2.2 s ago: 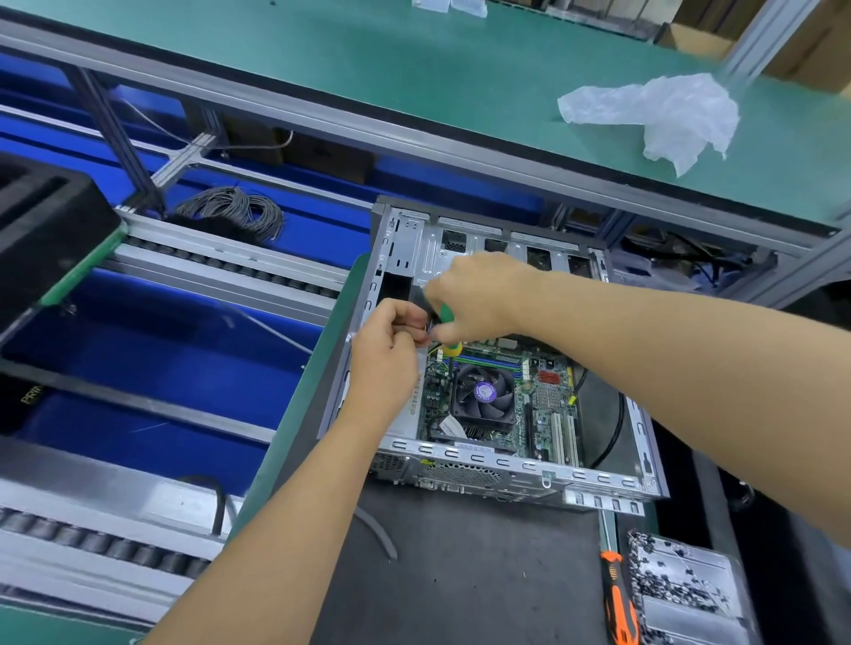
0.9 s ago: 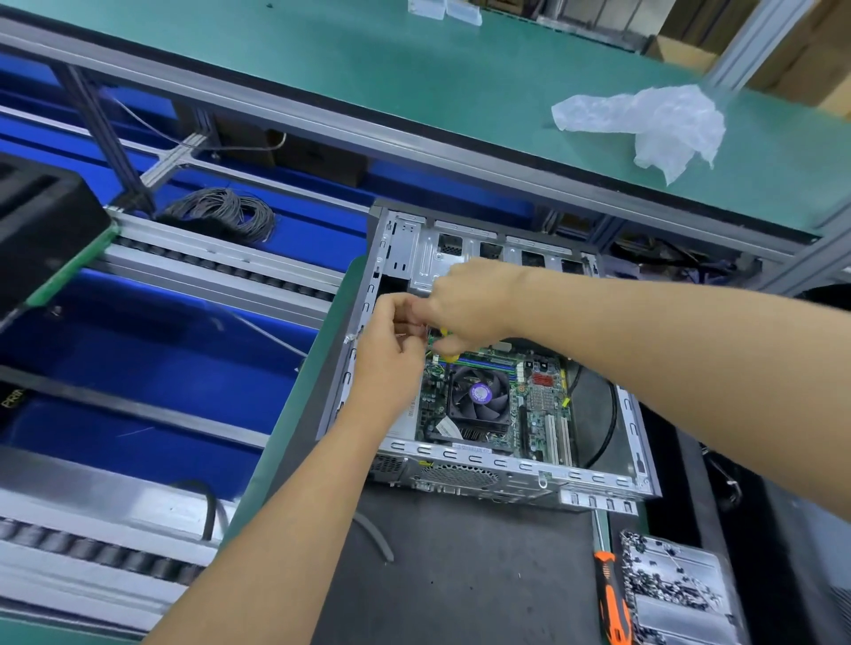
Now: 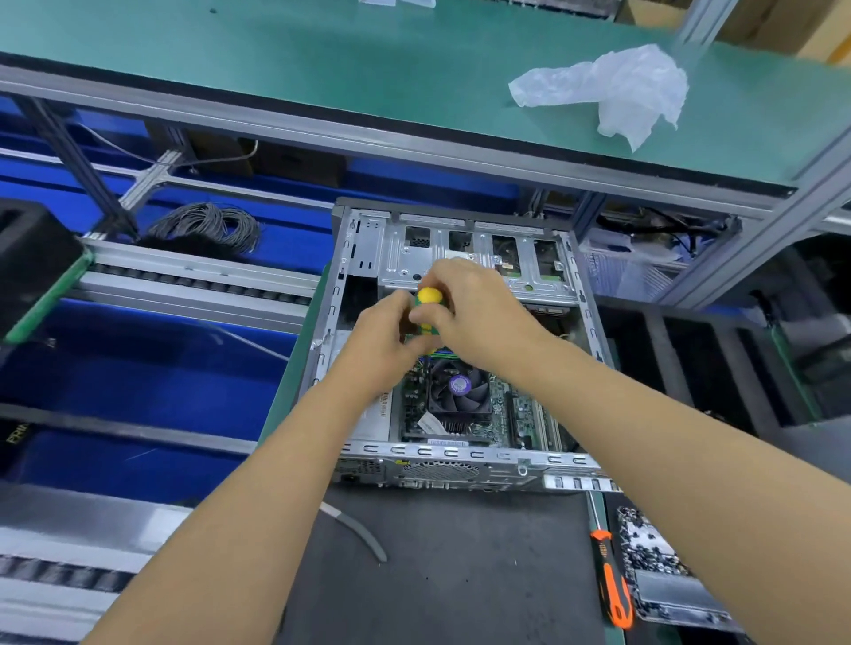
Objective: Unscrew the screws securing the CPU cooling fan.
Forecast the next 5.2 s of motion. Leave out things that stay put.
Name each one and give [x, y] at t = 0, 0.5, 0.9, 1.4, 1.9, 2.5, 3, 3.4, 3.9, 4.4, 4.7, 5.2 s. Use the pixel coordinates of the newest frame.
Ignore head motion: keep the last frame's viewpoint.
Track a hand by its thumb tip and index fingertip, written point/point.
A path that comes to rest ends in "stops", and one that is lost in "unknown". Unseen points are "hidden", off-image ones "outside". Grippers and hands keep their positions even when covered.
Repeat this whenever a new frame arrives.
left hand: [437, 339]/[424, 328] [436, 338]/[439, 307] [421, 336]/[411, 322] [428, 334]/[426, 313] [431, 334]/[414, 317] [438, 336]/[415, 319] [433, 336]/[414, 317] [429, 335]/[433, 311] [436, 334]/[420, 316] [446, 335]/[426, 322] [438, 337]/[429, 314] [441, 341]/[420, 325]
right hand: [412, 308]/[425, 294] [414, 295]/[433, 286] [388, 320]/[412, 290] [412, 305]/[409, 283] [394, 307]/[407, 285] [405, 302]/[415, 281] [394, 305]/[404, 275] [409, 304]/[402, 285] [397, 308]/[422, 289] [409, 299]/[450, 300] [442, 301]/[427, 291] [428, 315]/[430, 301]

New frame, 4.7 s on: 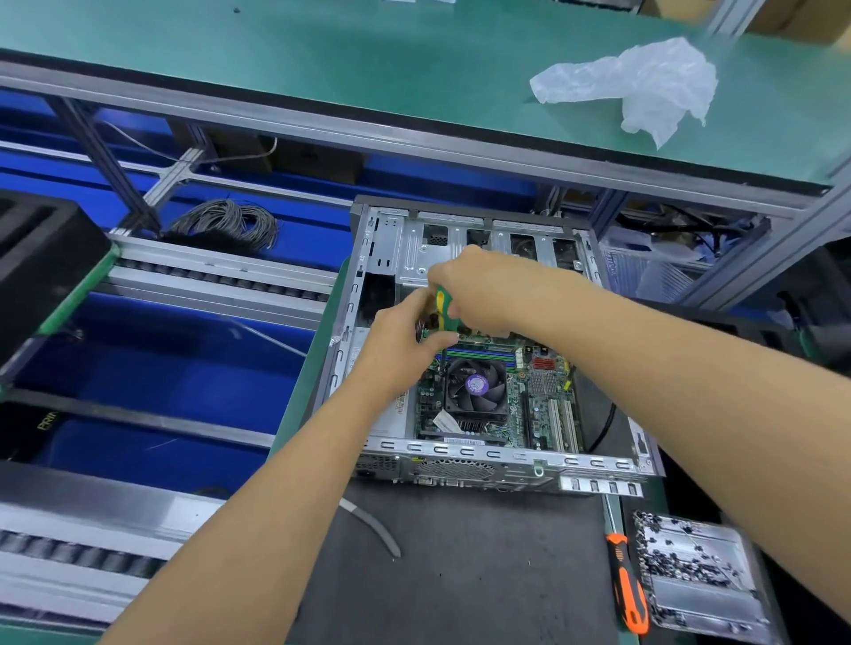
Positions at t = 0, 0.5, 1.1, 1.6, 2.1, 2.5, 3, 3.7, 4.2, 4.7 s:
left hand: [455, 336]/[446, 313] [458, 339]/[437, 323] [456, 342]/[449, 320] [453, 339]/[444, 324] [453, 341]/[448, 324] [455, 347]/[439, 332] [458, 345]/[446, 329] [470, 346]/[440, 329] [474, 348]/[438, 333] [473, 340]/[439, 329]
right hand: [460, 300]/[445, 290] [446, 314]/[448, 300] [465, 310]/[447, 294] [455, 322]/[441, 299] [455, 326]/[439, 300] [439, 322]/[442, 300] [456, 332]/[441, 308] [437, 324]/[454, 296] [442, 329]/[462, 301] [445, 323]/[445, 298]

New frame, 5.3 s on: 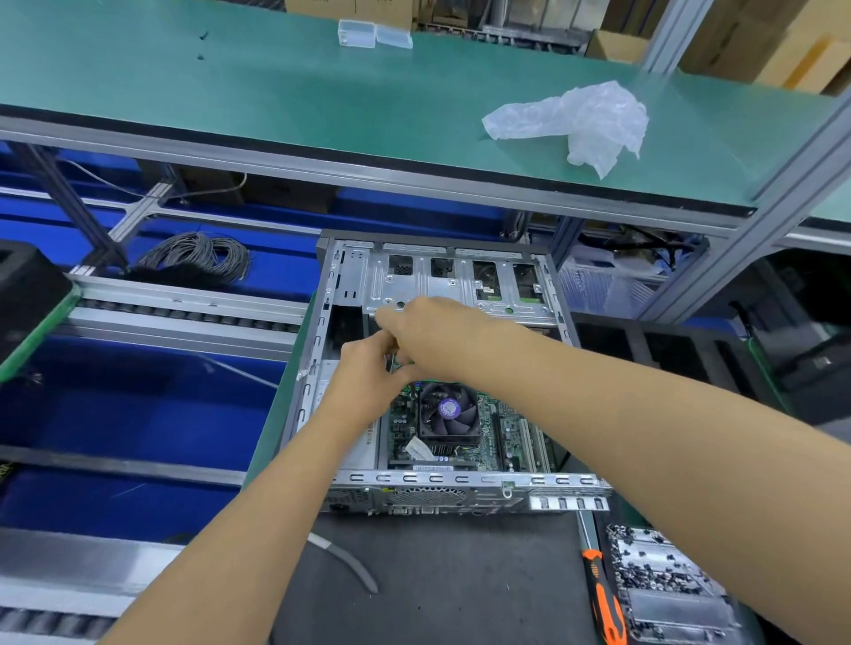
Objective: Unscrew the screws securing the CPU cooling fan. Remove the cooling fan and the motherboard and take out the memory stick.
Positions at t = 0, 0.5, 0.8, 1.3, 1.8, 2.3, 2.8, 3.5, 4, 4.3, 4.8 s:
green and yellow screwdriver: [403, 337] [403, 335] [406, 338] [408, 336] [407, 339] [407, 331] [351, 315] [343, 313] [358, 313] [403, 319] [454, 345]
CPU cooling fan with heatsink: [448, 411] [448, 411] [448, 411] [448, 411] [448, 411] [448, 411] [445, 413] [488, 376] [635, 407] [763, 422] [683, 443]
left hand: [426, 369]/[403, 362] [429, 364]/[396, 358] [428, 368]/[402, 355] [426, 362]/[402, 350] [427, 363]/[407, 352] [415, 355]/[406, 347] [373, 317]/[350, 303] [368, 313]/[349, 303] [385, 319]/[365, 312] [425, 332]/[403, 319] [473, 361]/[458, 344]
right hand: [404, 354]/[393, 328] [396, 340]/[412, 321] [391, 355]/[390, 314] [406, 344]/[391, 319] [399, 347]/[386, 319] [400, 348]/[388, 287] [430, 450]/[429, 368] [462, 413]/[477, 334] [619, 361]/[583, 360] [743, 389]/[708, 380] [656, 406]/[645, 436]

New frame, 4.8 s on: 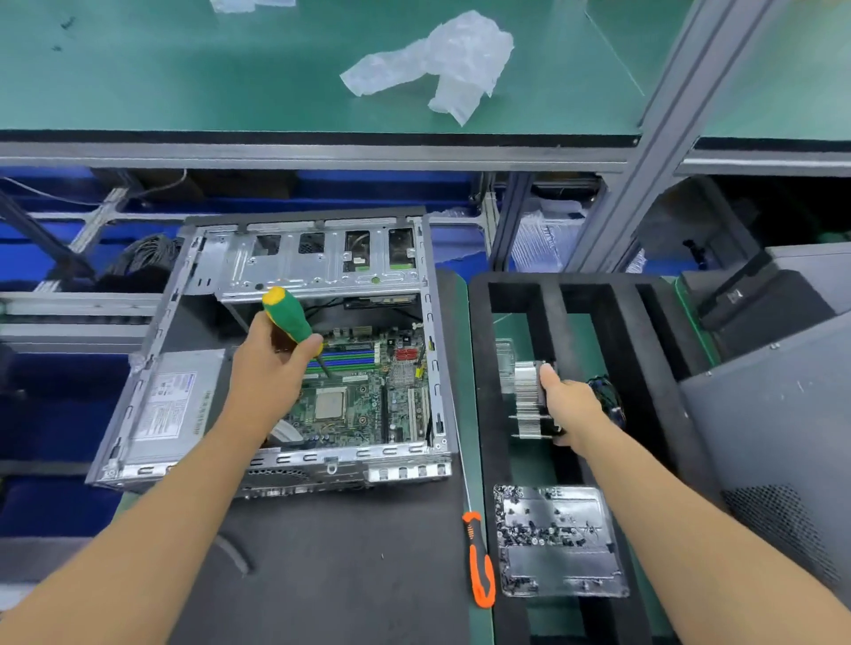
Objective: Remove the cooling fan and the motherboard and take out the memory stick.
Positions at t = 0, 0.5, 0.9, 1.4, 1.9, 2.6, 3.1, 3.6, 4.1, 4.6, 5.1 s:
green and yellow screwdriver: [294, 323] [295, 326] [312, 328] [352, 380] [399, 346] [480, 406] hidden hidden hidden hidden hidden
CPU cooling fan with heatsink: [535, 399] [528, 427] [517, 418] stops
left hand: [319, 338]/[299, 322] [319, 341]/[305, 328] [325, 344]/[319, 331] [354, 391]/[368, 364] [336, 359]/[326, 319] [331, 353]/[314, 336] [307, 349]/[283, 341] [285, 368]/[285, 367] [280, 365]/[282, 352] [275, 351]/[282, 339] [272, 349]/[277, 331]
right hand: [542, 362]/[541, 393] [547, 425]/[547, 420] [516, 330]/[516, 343] [335, 402]/[346, 361] [399, 357]/[407, 348] [478, 417]/[474, 435] [474, 416]/[489, 413] [371, 348]/[379, 354] [378, 355]/[387, 361] [379, 341]/[379, 351] [377, 334]/[373, 350]

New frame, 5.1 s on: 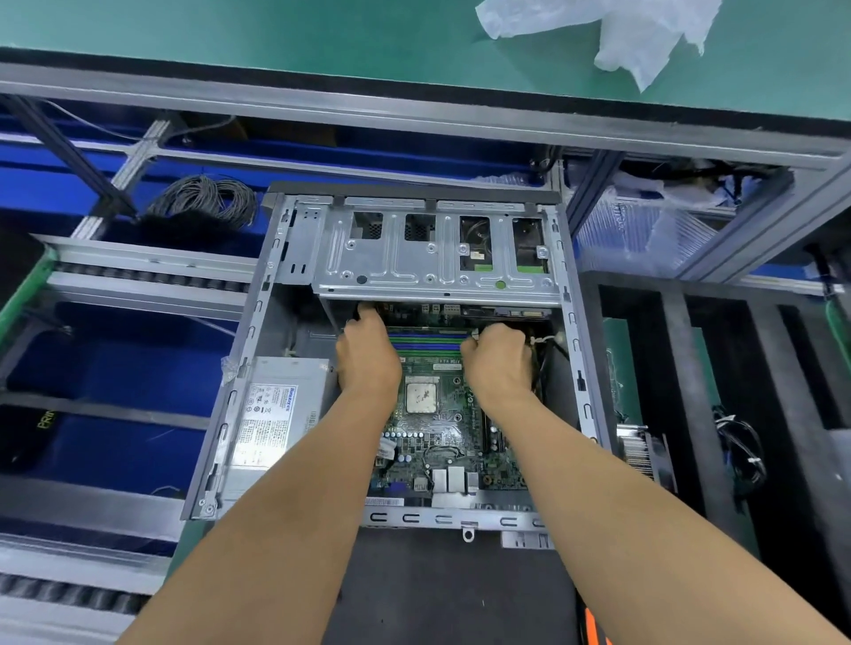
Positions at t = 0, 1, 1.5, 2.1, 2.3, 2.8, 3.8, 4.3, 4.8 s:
left hand: [363, 348]/[367, 326] [361, 465]/[375, 434] [369, 439]/[377, 437] [375, 422]/[383, 424] [395, 434]/[388, 429] [384, 431]/[382, 425] [372, 410]/[367, 406] [407, 440]/[379, 432] [409, 436]/[388, 441]
right hand: [482, 341]/[482, 364] [396, 477]/[463, 485] [421, 446]/[462, 426] [421, 444]/[466, 455] [422, 444]/[467, 453] [428, 457]/[464, 443] [420, 454]/[457, 439] [432, 450]/[470, 437] [438, 451]/[465, 433]

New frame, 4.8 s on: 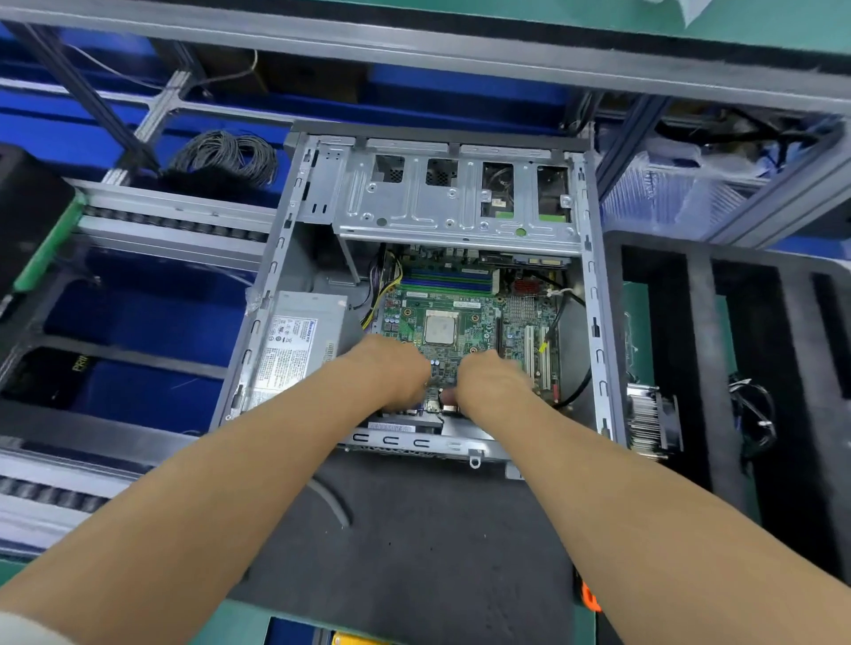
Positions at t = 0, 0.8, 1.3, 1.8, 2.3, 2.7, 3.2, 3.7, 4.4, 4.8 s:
green motherboard: [467, 334] [467, 333] [466, 332] [470, 331] [468, 323] [464, 318] [462, 327] [456, 339] stops
left hand: [421, 379]/[401, 382] [385, 391]/[392, 406] [398, 397]/[400, 401] [416, 329]/[426, 329] [424, 311]/[428, 307] [412, 249]/[431, 250] [361, 262]/[382, 267] [362, 266]/[383, 271] [328, 256]/[351, 258] [417, 365]/[431, 355]
right hand: [449, 396]/[475, 383] [433, 390]/[483, 392] [440, 393]/[484, 388] [428, 401]/[477, 369] [434, 364]/[472, 339] [436, 331]/[481, 337] [443, 333]/[487, 344] [434, 371]/[465, 372] [431, 360]/[472, 368] [427, 359]/[476, 369]

